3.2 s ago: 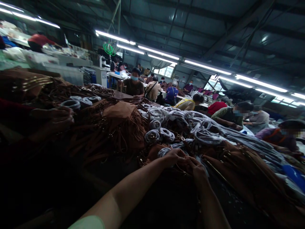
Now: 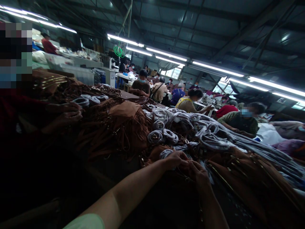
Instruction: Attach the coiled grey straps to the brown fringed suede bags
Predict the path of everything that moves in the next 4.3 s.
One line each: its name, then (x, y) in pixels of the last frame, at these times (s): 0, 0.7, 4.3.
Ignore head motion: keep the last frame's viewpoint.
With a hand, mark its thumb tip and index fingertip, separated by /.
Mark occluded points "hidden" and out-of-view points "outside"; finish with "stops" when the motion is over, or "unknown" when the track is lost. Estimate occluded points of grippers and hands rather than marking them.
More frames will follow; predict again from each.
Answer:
left hand: (193, 165)/(189, 162) (191, 165)/(189, 160) (163, 158)/(162, 150)

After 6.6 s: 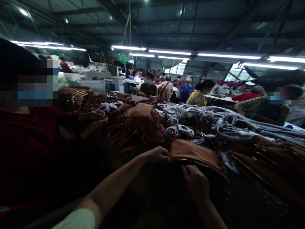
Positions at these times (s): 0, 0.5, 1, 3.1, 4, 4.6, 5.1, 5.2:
brown fringed suede bag: (196, 157) (196, 156) (192, 157) hidden (268, 174) stops
brown fringed suede bag: (141, 111) (141, 111) (141, 111) (141, 111) (141, 111) (140, 110) (158, 123) (159, 124)
left hand: (171, 161)/(170, 159) (171, 160)/(172, 161) (163, 151)/(165, 153) (160, 155)/(160, 157) (161, 153)/(160, 156) (147, 113)/(145, 113) (175, 125)/(173, 126) (177, 129)/(175, 129)
right hand: (185, 166)/(185, 171) (173, 164)/(172, 169) (223, 187)/(228, 190) unknown

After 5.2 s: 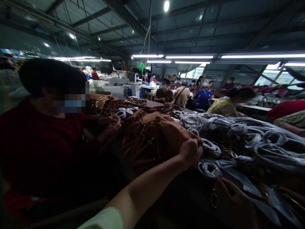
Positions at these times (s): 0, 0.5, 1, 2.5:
brown fringed suede bag: (178, 136) (204, 161) (234, 178) (236, 190)
left hand: (202, 146)/(199, 145) (182, 149)/(181, 160) (226, 171)/(229, 174) (210, 194)/(206, 183)
right hand: (216, 179)/(216, 177) (218, 166)/(215, 161) (252, 198)/(251, 192) (263, 208)/(261, 209)

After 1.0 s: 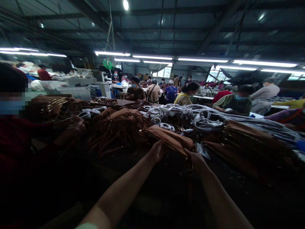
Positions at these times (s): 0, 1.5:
brown fringed suede bag: (171, 140) (175, 149)
left hand: (166, 137)/(170, 139) (160, 157)/(158, 151)
right hand: (182, 149)/(184, 147) (191, 155)/(191, 157)

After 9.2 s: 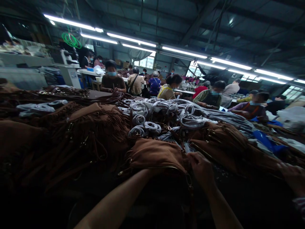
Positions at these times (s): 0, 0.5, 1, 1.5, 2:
brown fringed suede bag: (156, 156) (159, 153) (160, 150) (161, 152) (159, 150)
right hand: (185, 157)/(183, 158) (176, 161)/(174, 163) (176, 160)/(174, 161) (174, 163)/(173, 165) (173, 163)/(174, 161)

